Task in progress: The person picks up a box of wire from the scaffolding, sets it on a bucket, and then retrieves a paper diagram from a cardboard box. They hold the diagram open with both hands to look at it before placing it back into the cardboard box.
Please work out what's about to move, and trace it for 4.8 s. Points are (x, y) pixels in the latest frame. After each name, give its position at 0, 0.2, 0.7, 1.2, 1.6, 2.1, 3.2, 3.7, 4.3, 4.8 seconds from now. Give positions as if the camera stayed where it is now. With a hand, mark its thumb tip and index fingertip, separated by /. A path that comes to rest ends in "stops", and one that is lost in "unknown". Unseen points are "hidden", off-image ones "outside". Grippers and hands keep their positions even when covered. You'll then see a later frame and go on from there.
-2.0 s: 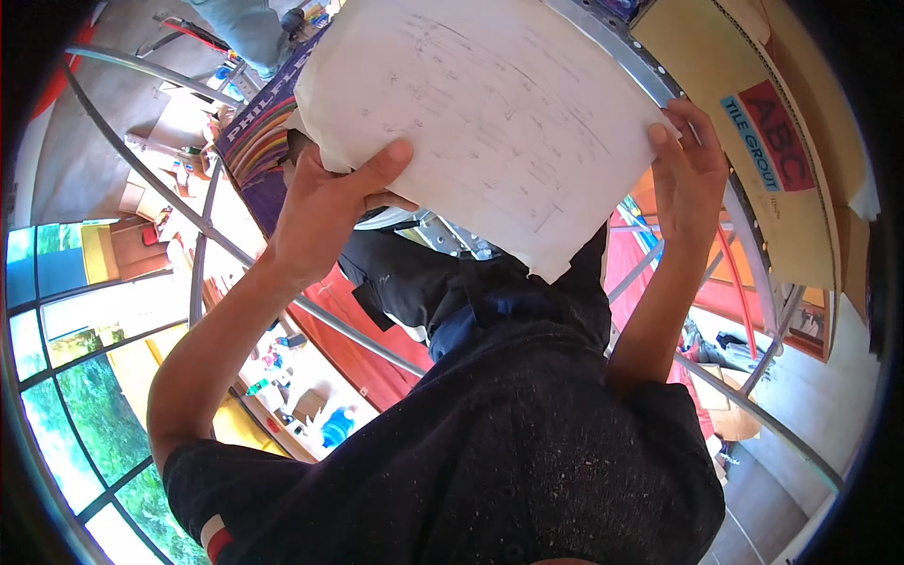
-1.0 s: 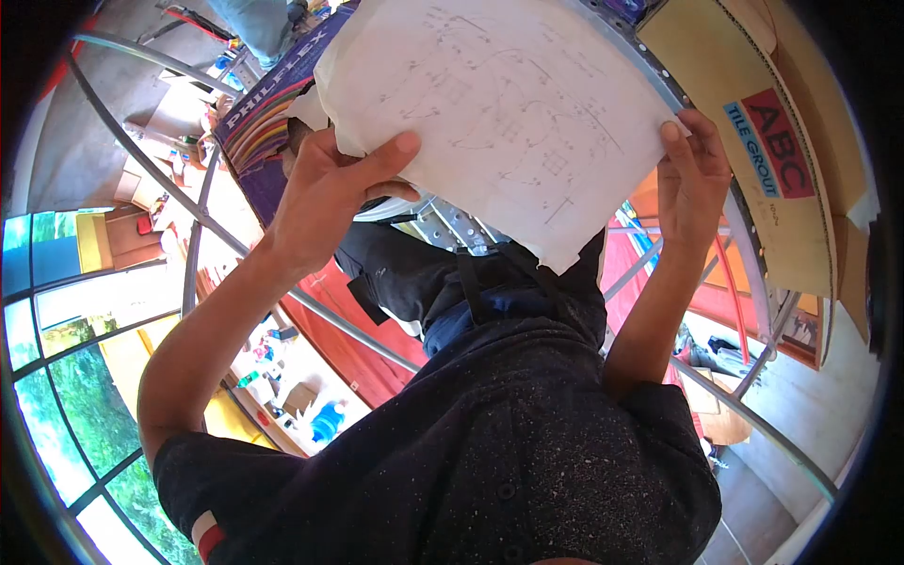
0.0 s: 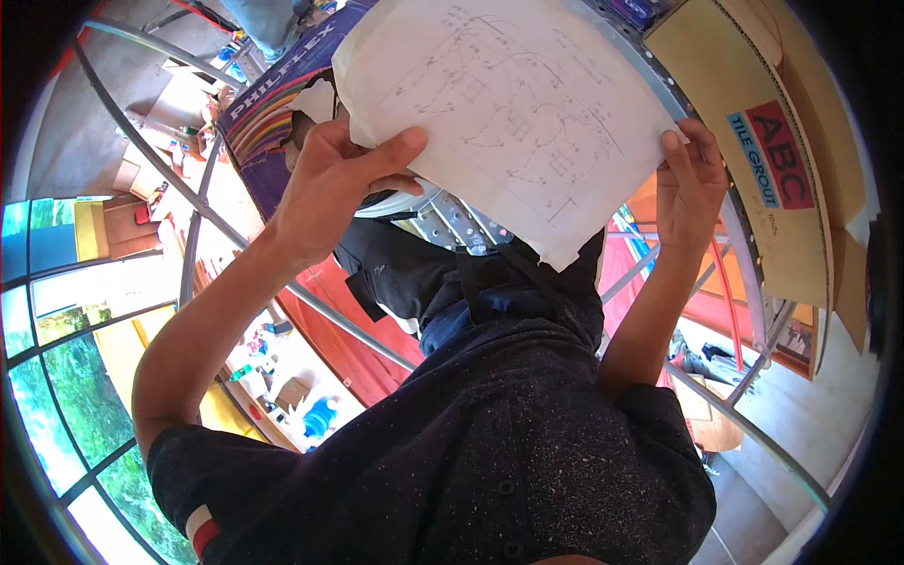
white paper with hand-drawn diagram: (506, 107) (507, 105) (507, 100) (508, 100) (510, 104) (507, 105) (521, 101) (518, 100) (489, 96) (462, 102)
left hand: (414, 133)/(423, 123) (416, 135)/(423, 125) (419, 135)/(424, 123) (416, 134)/(423, 126) (416, 137)/(421, 127) (417, 140)/(422, 131) (410, 123)/(427, 124) (410, 125)/(430, 122) (369, 91)/(393, 100) (345, 83)/(368, 82)
right hand: (670, 136)/(681, 121) (672, 139)/(682, 122) (674, 139)/(683, 122) (675, 138)/(683, 121) (675, 137)/(685, 120) (673, 141)/(683, 116) (686, 142)/(697, 121) (684, 142)/(695, 122) (644, 151)/(659, 116) (598, 223)/(589, 128)

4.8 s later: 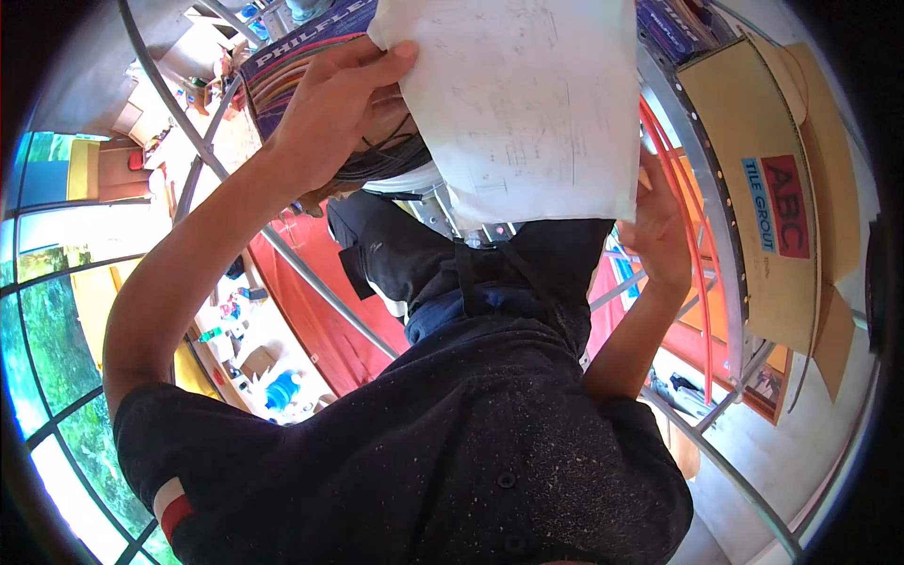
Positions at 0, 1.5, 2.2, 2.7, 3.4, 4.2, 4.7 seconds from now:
white paper with hand-drawn diagram: (518, 92) (580, 105) (544, 96) (538, 98) stops
left hand: (410, 45)/(426, 51) (436, 91)/(444, 107) (404, 61)/(416, 64) (396, 56)/(410, 59) (391, 55)/(405, 57) stops
right hand: (623, 234)/(624, 145) (648, 143)/(657, 120) (607, 147)/(630, 117) (595, 152)/(619, 119) (591, 151)/(617, 118) stops

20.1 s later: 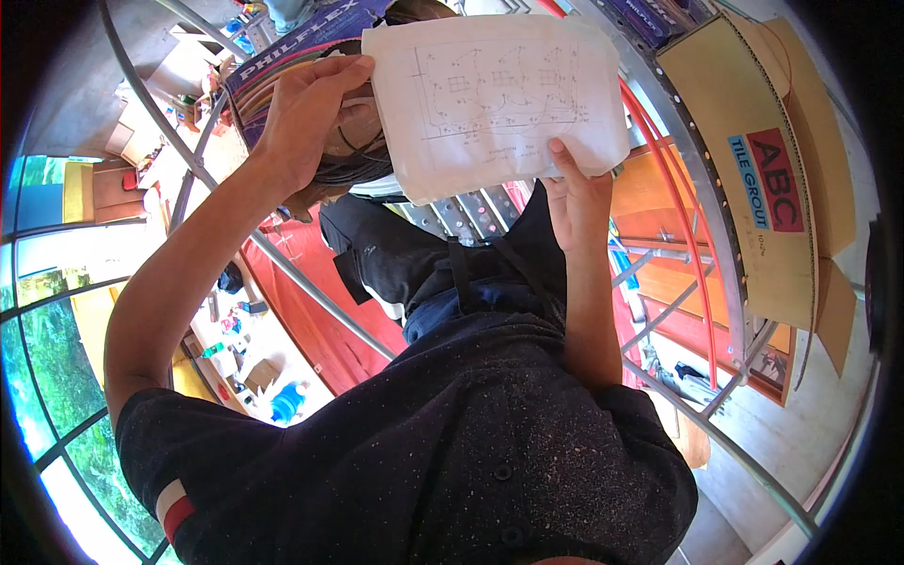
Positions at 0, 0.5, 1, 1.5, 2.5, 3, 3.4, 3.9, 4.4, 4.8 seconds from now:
white paper with hand-drawn diagram: (499, 100) (499, 100) (500, 98) (513, 99) (453, 137) (452, 154) (451, 159) (441, 160) stops
left hand: (368, 60)/(380, 63) (367, 60)/(378, 63) (368, 59)/(380, 63) (392, 72)/(401, 72) (370, 78)/(359, 59) (376, 90)/(364, 68) stops
right hand: (556, 145)/(573, 116) (557, 145)/(575, 114) (560, 142)/(577, 112) (563, 144)/(583, 116) (510, 216)/(514, 188) (501, 248)/(513, 196) (499, 251)/(508, 201) (490, 253)/(499, 208) (488, 257)/(495, 209) unknown

